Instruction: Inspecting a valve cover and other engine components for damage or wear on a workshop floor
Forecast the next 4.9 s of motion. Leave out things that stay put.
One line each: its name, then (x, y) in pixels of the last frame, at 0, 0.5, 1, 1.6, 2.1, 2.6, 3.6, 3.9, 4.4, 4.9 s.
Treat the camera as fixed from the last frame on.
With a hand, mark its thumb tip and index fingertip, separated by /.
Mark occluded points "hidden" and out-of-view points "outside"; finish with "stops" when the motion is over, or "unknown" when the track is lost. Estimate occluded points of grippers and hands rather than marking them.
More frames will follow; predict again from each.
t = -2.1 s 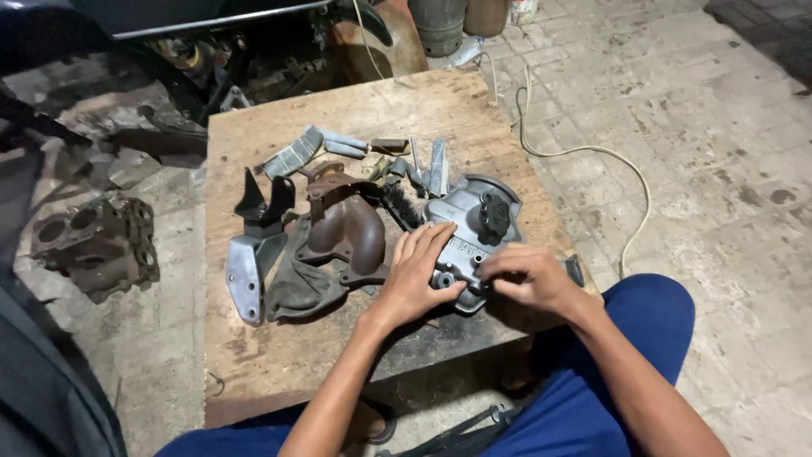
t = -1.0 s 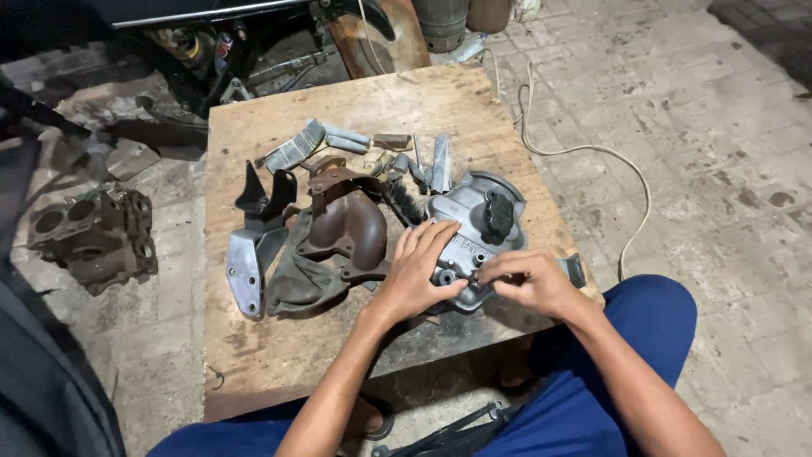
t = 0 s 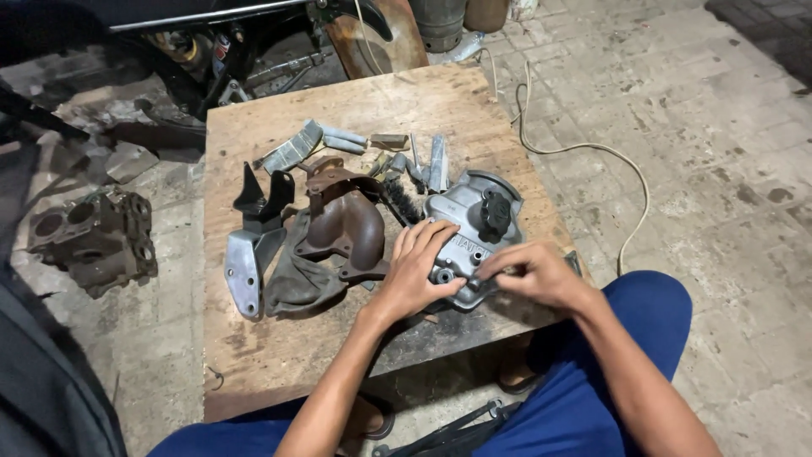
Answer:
small dark sandpaper piece: (480, 278) (484, 280) (493, 273) (509, 245) (505, 247) (500, 250) hidden hidden hidden hidden
right hand: (495, 281)/(483, 281) (501, 280)/(488, 280) (505, 275)/(492, 276) (522, 245)/(511, 243) (500, 263)/(496, 235) (487, 262)/(492, 238) (474, 276)/(484, 245) (472, 275)/(478, 241) (475, 273)/(478, 241) (477, 269)/(475, 238)

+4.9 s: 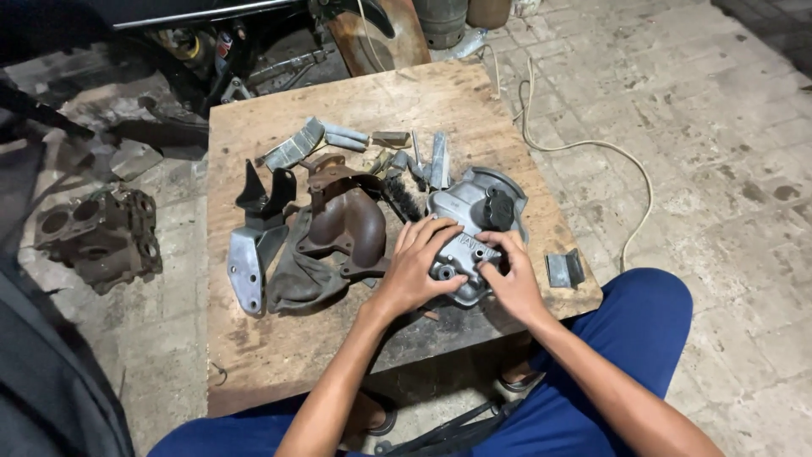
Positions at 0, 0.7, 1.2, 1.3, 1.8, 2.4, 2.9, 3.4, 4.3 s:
left hand: (464, 282)/(461, 229) (465, 280)/(465, 229) (469, 280)/(466, 229) (468, 279)/(465, 229) (466, 281)/(464, 229) (468, 281)/(465, 231) (466, 281)/(463, 231) (466, 281)/(463, 230) (467, 276)/(425, 199)
right hand: (478, 267)/(477, 236) (477, 271)/(480, 236) (490, 260)/(481, 235) (491, 260)/(481, 234) (478, 273)/(480, 226) (489, 256)/(486, 225) (483, 274)/(488, 226) (483, 266)/(484, 233) (507, 254)/(505, 240)

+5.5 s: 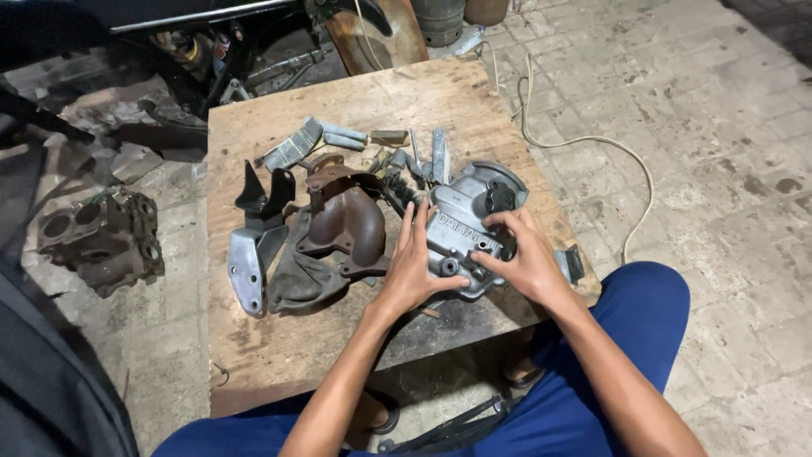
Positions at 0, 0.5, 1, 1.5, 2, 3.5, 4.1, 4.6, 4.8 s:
left hand: (464, 285)/(423, 205) (466, 280)/(431, 203) (469, 280)/(436, 207) (471, 280)/(437, 210) (485, 293)/(442, 225) stops
right hand: (476, 260)/(483, 224) (471, 254)/(481, 212) (473, 254)/(476, 241) (476, 256)/(478, 243) (500, 273)/(496, 240) (508, 270)/(517, 244) (493, 272)/(513, 254) (519, 249)/(509, 239) (510, 260)/(516, 250)

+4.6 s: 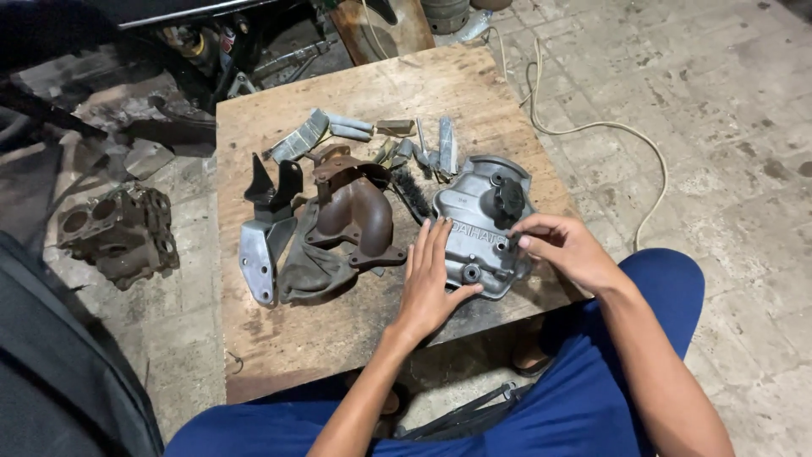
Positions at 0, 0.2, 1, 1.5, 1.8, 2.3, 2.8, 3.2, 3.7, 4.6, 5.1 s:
small dark sandpaper piece: (514, 239) (511, 249) (519, 238) (506, 255) (506, 259) (507, 262) (503, 260) (501, 263) (481, 263) (399, 284) (458, 236)
left hand: (482, 288)/(449, 222) (482, 288)/(450, 222) (482, 289)/(450, 223) (481, 288)/(450, 222) (431, 207)/(423, 188) (396, 166)/(383, 170) (388, 158)/(376, 157) (388, 150)/(379, 156) (389, 172)/(412, 166) (402, 213)/(398, 188) (437, 246)/(447, 231)
right hand: (523, 244)/(513, 233) (514, 255)/(520, 245) (520, 242)/(521, 221) (508, 259)/(503, 253) (512, 262)/(505, 255) (513, 264)/(508, 257) (508, 265)/(502, 258) (509, 265)/(501, 256) (485, 265)/(481, 257) (418, 287)/(404, 274) (452, 246)/(459, 244)

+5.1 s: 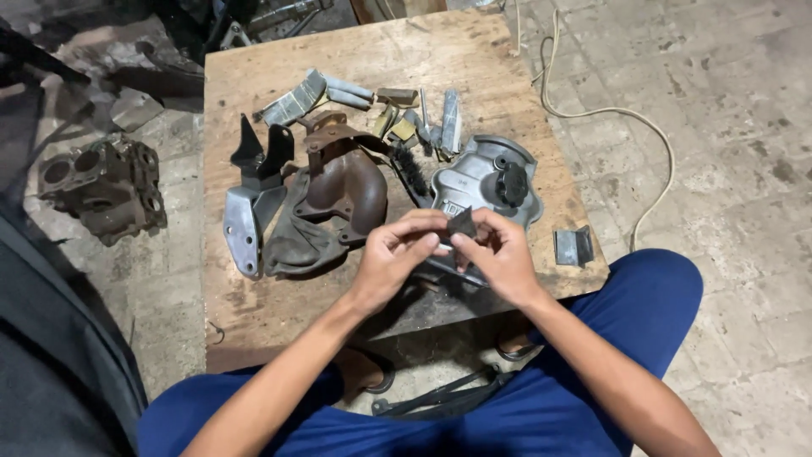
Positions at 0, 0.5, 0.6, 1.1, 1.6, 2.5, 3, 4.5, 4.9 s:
small dark sandpaper piece: (461, 226) (446, 240) (446, 240) (480, 216) (507, 238) (498, 253) (483, 247) (496, 253) (504, 255)
left hand: (438, 236)/(449, 220) (434, 232)/(436, 231) (434, 230)/(439, 232) (442, 238)/(446, 234) (455, 280)/(454, 219) (457, 287)/(455, 219) (459, 284)/(455, 218) stops
right hand: (452, 236)/(460, 234) (457, 243)/(444, 247) (454, 247)/(442, 246) (485, 218)/(483, 216) (515, 242)/(509, 227) (520, 270)/(501, 254) (505, 275)/(486, 250) (505, 264)/(496, 251) (507, 268)/(506, 249)

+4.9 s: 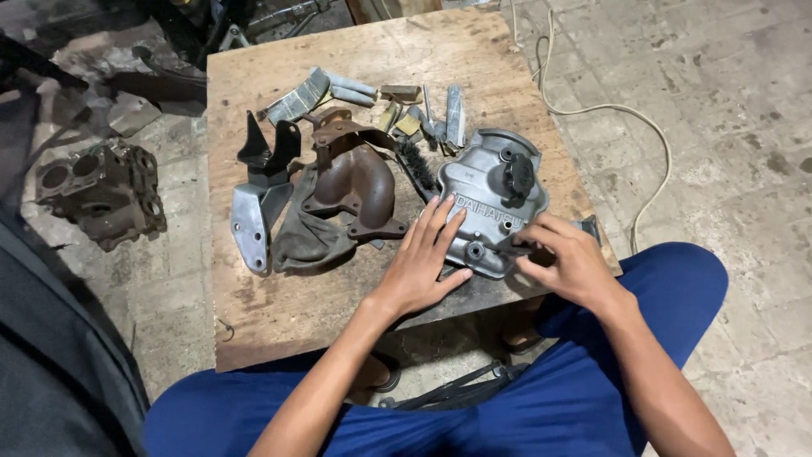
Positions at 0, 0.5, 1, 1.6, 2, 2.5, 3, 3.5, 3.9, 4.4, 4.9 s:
small dark sandpaper piece: (514, 246) (511, 245) (509, 243) (499, 239) (499, 239) (509, 242) (506, 246) (494, 238) (488, 237) (509, 243) (531, 231)
left hand: (471, 271)/(465, 210) (467, 267)/(464, 209) (469, 270)/(465, 208) (468, 275)/(466, 209) (449, 255)/(465, 207) (436, 234)/(461, 207) (440, 233)/(460, 213) (441, 239)/(458, 214) stops
right hand: (518, 258)/(516, 240) (526, 253)/(517, 242) (524, 253)/(512, 241) (507, 251)/(497, 236) (509, 254)/(496, 236) (529, 260)/(511, 242) (526, 263)/(506, 246) (518, 279)/(494, 238) (516, 287)/(489, 236) (521, 259)/(506, 244) (527, 241)/(529, 218)

